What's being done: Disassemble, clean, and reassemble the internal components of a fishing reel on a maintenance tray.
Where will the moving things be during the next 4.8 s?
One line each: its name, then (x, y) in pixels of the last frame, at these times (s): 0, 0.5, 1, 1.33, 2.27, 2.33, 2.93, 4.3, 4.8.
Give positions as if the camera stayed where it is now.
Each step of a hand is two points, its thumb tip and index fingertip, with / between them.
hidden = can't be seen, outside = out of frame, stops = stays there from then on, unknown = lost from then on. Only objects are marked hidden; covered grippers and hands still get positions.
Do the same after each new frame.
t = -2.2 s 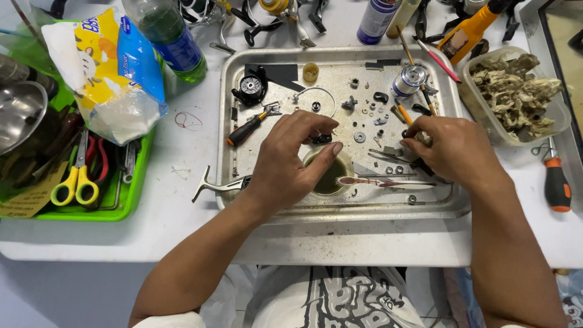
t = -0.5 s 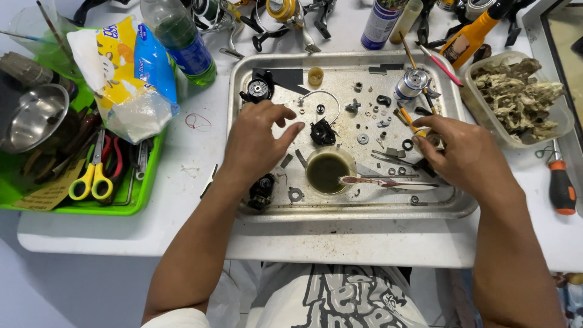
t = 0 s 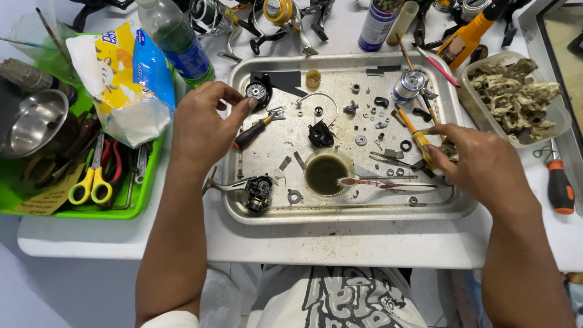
crumpled stained tissue: (446, 151) (444, 147) hidden hidden hidden (559, 77) (446, 136) (453, 138) (453, 138)
left hand: (254, 101)/(240, 105) (247, 67)/(234, 85) (260, 99)/(252, 103) (252, 116)/(248, 113) (250, 118)/(248, 112) (250, 118)/(249, 112) (250, 120)/(250, 113) (246, 115)/(247, 108) (239, 125)/(239, 118)
right hand: (430, 151)/(435, 133) (418, 155)/(430, 125) (420, 128)/(426, 120) (418, 133)/(428, 119) unknown

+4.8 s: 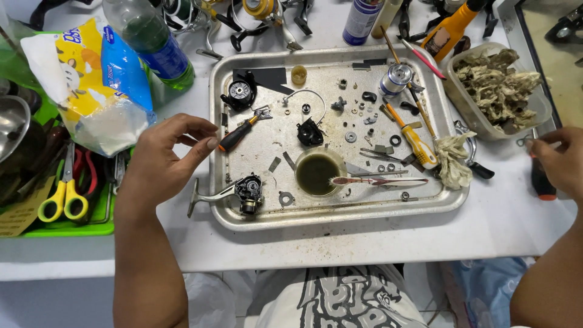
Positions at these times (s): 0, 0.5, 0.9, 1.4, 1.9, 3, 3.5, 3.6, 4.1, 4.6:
small black and orange screwdriver: (239, 133) (239, 133) (237, 125) (247, 129) (303, 145) (336, 149) (354, 159) (361, 162) (350, 170) (351, 165)
crumpled stained tissue: (454, 159) (454, 159) (454, 159) (454, 159) hidden (447, 156) (468, 129) (438, 125) (376, 149) (403, 137)
left hand: (216, 139)/(216, 131) (218, 146)/(213, 148) (236, 140)/(229, 123) (246, 139)/(256, 116) (304, 161)/(315, 131) (321, 166)/(341, 143) (340, 174)/(360, 152) (347, 176)/(369, 153) (341, 178)/(358, 156) (337, 177)/(356, 141)
right hand: (528, 133)/(541, 138) (445, 167)/(446, 139) (432, 148)/(436, 129) (403, 145)/(402, 129) (341, 131)/(336, 118) (435, 167)/(435, 135) (464, 131)/(470, 112) (440, 126)/(440, 110) (379, 141)/(381, 137) (394, 132)/(392, 131)

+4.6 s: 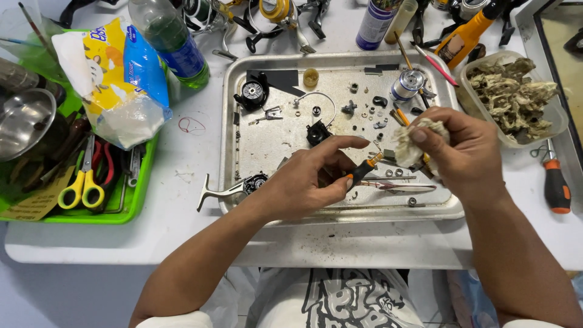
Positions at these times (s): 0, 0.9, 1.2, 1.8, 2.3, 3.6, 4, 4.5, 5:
small black and orange screwdriver: (363, 169) (359, 175) (358, 174) (364, 157) (382, 165) (382, 180) (370, 164) (374, 162) (359, 148)
crumpled stained tissue: (416, 144) (394, 159) (388, 160) (373, 164) (380, 181) (378, 181) (382, 163) (388, 162) (376, 159)
left hand: (349, 180)/(369, 146) (343, 188)/(366, 148) (352, 189)/(363, 143) (364, 187)/(355, 120) (366, 203)/(361, 118) (357, 194)/(365, 135) (357, 184)/(353, 133) (361, 189)/(356, 134) (354, 172)/(348, 127)
right hand: (407, 139)/(405, 138) (392, 154)/(395, 153) (385, 155)/(384, 153) (372, 164)/(356, 154) (381, 183)/(358, 182) (387, 189)/(365, 166) (376, 172)/(380, 161) (378, 175)/(368, 160) (388, 166)/(358, 143)

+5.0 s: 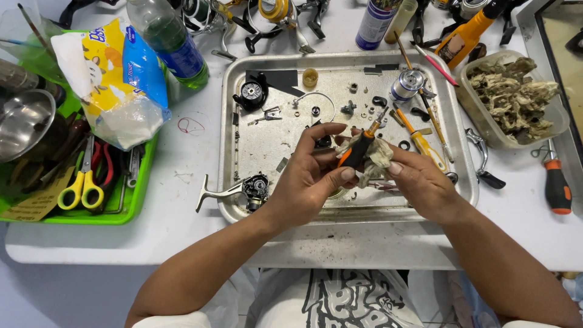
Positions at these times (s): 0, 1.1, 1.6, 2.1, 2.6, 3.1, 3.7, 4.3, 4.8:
small black and orange screwdriver: (359, 149) (376, 160) (383, 196) (364, 168) (371, 166) (387, 163) (379, 175) (388, 157) (391, 158)
crumpled stained tissue: (376, 161) (374, 179) (370, 223) (370, 191) (349, 182) (366, 161) (351, 188) (359, 168) (352, 180)
left hand: (354, 174)/(348, 128) (362, 191)/(357, 132) (359, 215)/(377, 148) (366, 196)/(369, 150) (367, 191)/(351, 165) (350, 179)/(356, 177) (364, 188)/(362, 176) (360, 180)/(353, 164) (365, 184)/(361, 164)
right hand: (388, 168)/(359, 145) (371, 179)/(360, 161) (387, 203)/(370, 192) (375, 164)/(376, 153) (373, 170)/(373, 161) (382, 174)/(379, 159) (379, 182)/(374, 170) (394, 159)/(396, 146) (390, 159)/(397, 152)

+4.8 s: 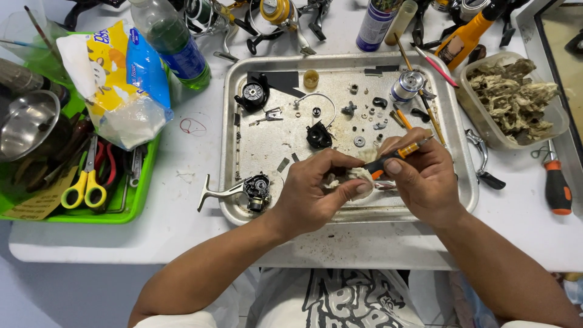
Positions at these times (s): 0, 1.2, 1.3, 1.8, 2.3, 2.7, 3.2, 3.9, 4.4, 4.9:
small black and orange screwdriver: (390, 159) (375, 157) (394, 153) (476, 179) (475, 190) (490, 195) (471, 174) (417, 148) (407, 144) (396, 147)
crumpled stained tissue: (351, 180) (365, 170) (377, 168) (458, 184) (452, 191) (455, 209) stops
black reel body with silver foot: (255, 190) (255, 190) (255, 190) (255, 190) (255, 190) (255, 190) (256, 190) (248, 190) (265, 173) (320, 161)
left hand: (364, 185)/(360, 165) (363, 182)/(363, 173) (362, 187)/(368, 171) (260, 147)/(263, 131) (230, 186)/(224, 166) (211, 184)/(195, 168) (217, 174)/(209, 182) (207, 169)/(207, 164) (220, 122)/(229, 119) (298, 114)/(299, 115)
right hand: (389, 160)/(396, 154) (368, 174)/(359, 170) (383, 168)/(380, 163) (456, 187)/(461, 172) (456, 197)/(461, 179) (464, 185)/(478, 156) (459, 182)/(456, 164) (413, 160)/(412, 142) (401, 154)/(406, 135) (391, 191)/(394, 167)

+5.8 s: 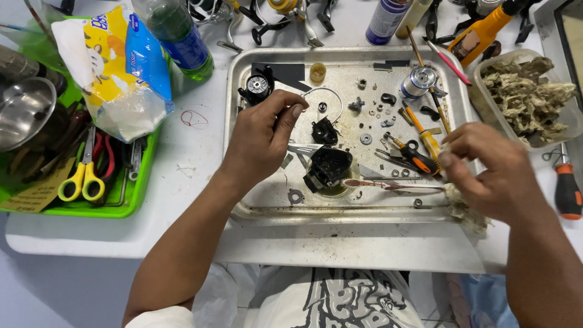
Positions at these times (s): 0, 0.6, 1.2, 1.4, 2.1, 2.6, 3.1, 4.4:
black reel body with silver foot: (327, 168) (331, 167) (323, 171) (320, 171) (314, 175) stops
red and white toothbrush: (390, 186) (390, 186) (383, 179) (374, 176) (364, 158) (365, 161) (363, 170) (357, 159)
left hand: (300, 109)/(306, 109) (328, 114)/(326, 114) (325, 121)/(322, 127) (323, 122)/(321, 125) (324, 125)/(331, 119) (319, 124)/(330, 112) (315, 124)/(328, 113) (312, 123)/(326, 115)
right hand: (445, 159)/(449, 167) (404, 204)/(402, 176) (398, 186)/(395, 175) (390, 180)/(386, 170) (390, 169)/(373, 151) (393, 167)/(374, 152) (385, 178)/(376, 164) (388, 165)/(369, 150)

